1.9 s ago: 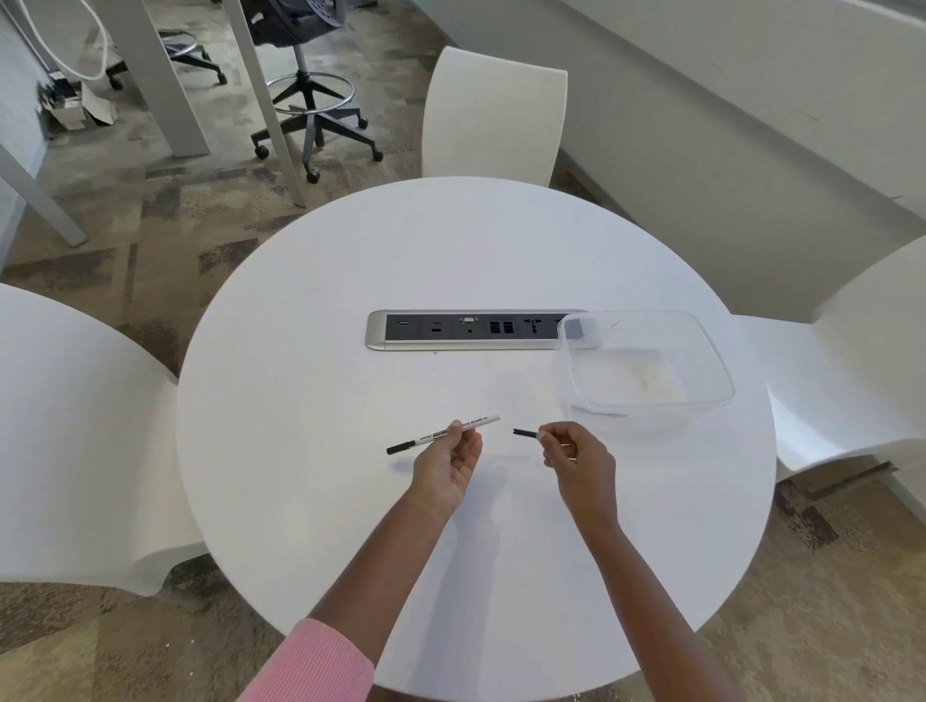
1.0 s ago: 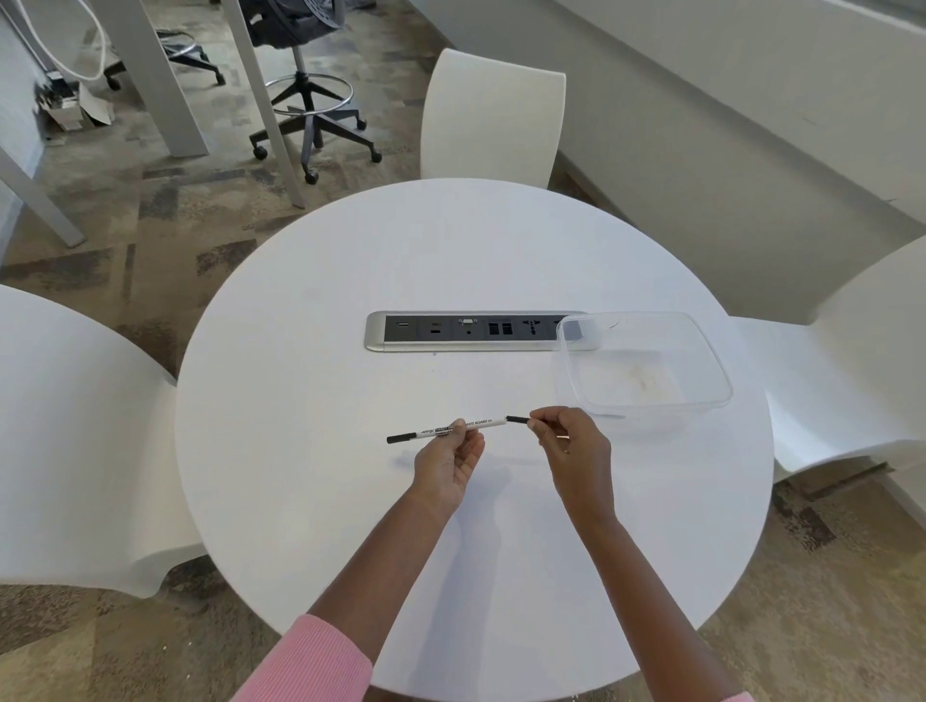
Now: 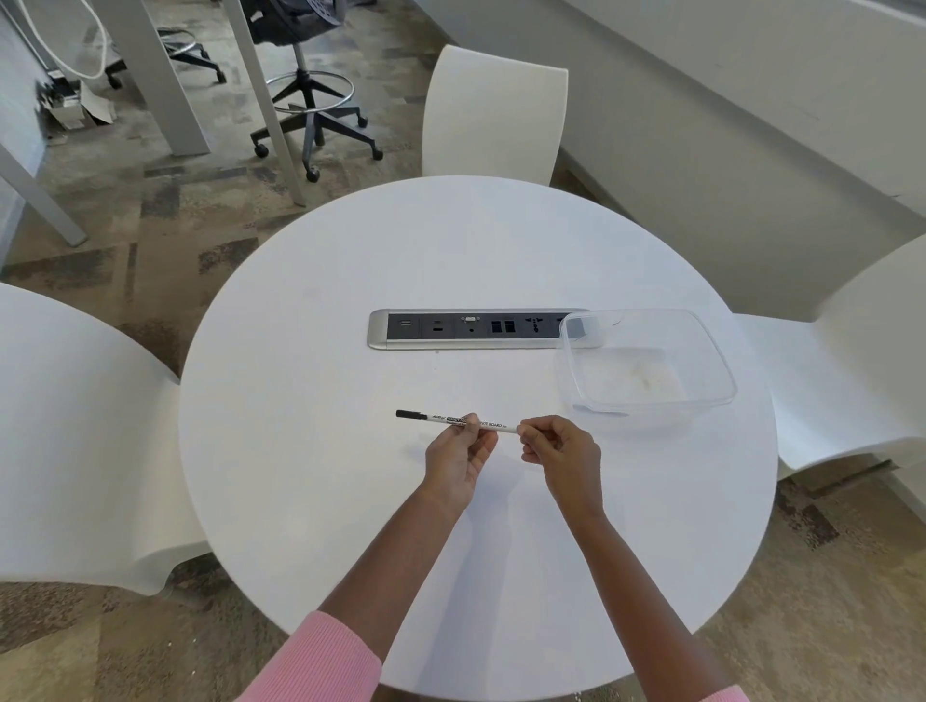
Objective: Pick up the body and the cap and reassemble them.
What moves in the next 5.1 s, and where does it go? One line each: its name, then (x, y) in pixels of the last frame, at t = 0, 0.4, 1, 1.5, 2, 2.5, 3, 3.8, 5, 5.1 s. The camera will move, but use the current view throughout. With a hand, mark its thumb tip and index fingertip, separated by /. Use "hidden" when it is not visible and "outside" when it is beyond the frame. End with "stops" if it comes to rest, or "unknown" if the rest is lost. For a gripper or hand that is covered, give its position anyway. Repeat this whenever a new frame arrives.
white marker body with black end: (459, 423) (452, 419) (458, 414) (465, 405) (471, 410) (459, 421) (462, 421) (469, 422) (482, 409) (485, 408)
slim black marker cap: (528, 428) (531, 431) (536, 435) (545, 438) (548, 448) (541, 446) (542, 448) (550, 461) (558, 457) (558, 459)
left hand: (479, 420)/(484, 423) (474, 417)/(480, 419) (478, 417)/(484, 414) (487, 411)/(493, 406) (492, 415)/(497, 412) (481, 424)/(487, 419) (484, 424)/(489, 420) (491, 426)/(499, 426) (503, 413)/(511, 412) (504, 414)/(513, 413)
right hand: (524, 427)/(520, 429) (522, 429)/(516, 426) (537, 436)/(531, 435) (549, 440)/(538, 452) (542, 441)/(552, 458) (537, 446)/(529, 448) (543, 449)/(535, 468) (540, 453)/(567, 473) (559, 451)/(567, 478) (559, 454)/(566, 478)

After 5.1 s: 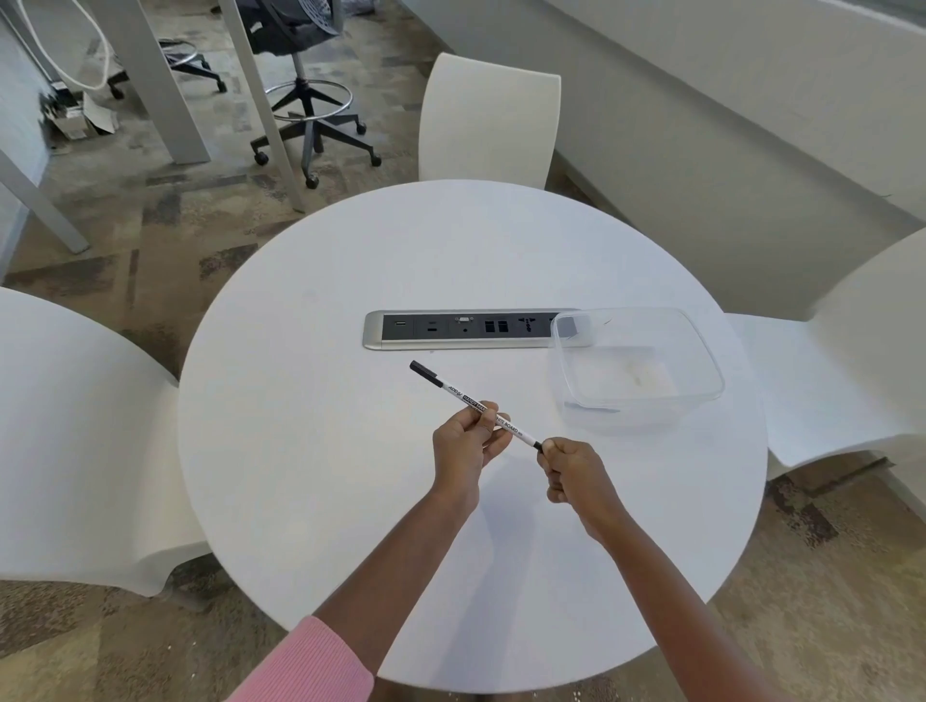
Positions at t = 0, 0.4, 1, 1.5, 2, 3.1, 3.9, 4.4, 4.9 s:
white marker body with black end: (475, 404) (477, 400) (468, 388) (469, 389) (473, 393) (465, 387) (460, 385) (458, 392) (467, 405)
slim black marker cap: (547, 453) (549, 448) (544, 427) (548, 432) (548, 438) hidden (536, 421) (537, 428) (528, 450)
left hand: (494, 409)/(501, 408) (497, 406)/(505, 405) (488, 390)/(495, 391) (492, 395)/(499, 393) (494, 399)/(502, 398) (484, 392)/(494, 391) (481, 388)/(490, 387) (481, 394)/(491, 393) (488, 414)/(498, 414)
right hand: (549, 448)/(554, 470) (543, 446)/(563, 460) (540, 425)/(540, 436) (546, 418)/(549, 450) (542, 427)/(548, 447) (539, 418)/(535, 447) (547, 402)/(523, 431) (536, 434)/(536, 440) (528, 454)/(527, 474)

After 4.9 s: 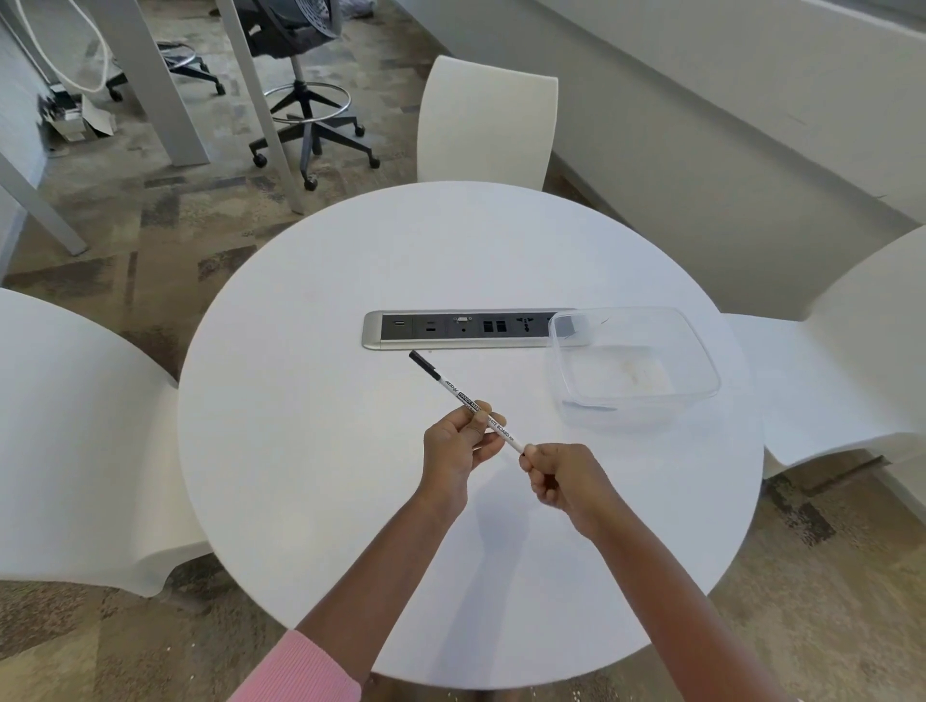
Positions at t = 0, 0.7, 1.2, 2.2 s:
white marker body with black end: (466, 402) (471, 407) (486, 428) (484, 432)
slim black marker cap: (526, 447) (515, 478) (504, 484) (484, 497)
left hand: (487, 412)/(496, 412) (492, 431)/(500, 429) (455, 449)/(450, 424) (441, 469)/(434, 432)
right hand: (526, 451)/(525, 470) (502, 455)/(503, 457) (499, 468)/(503, 469) (486, 479)/(486, 476)

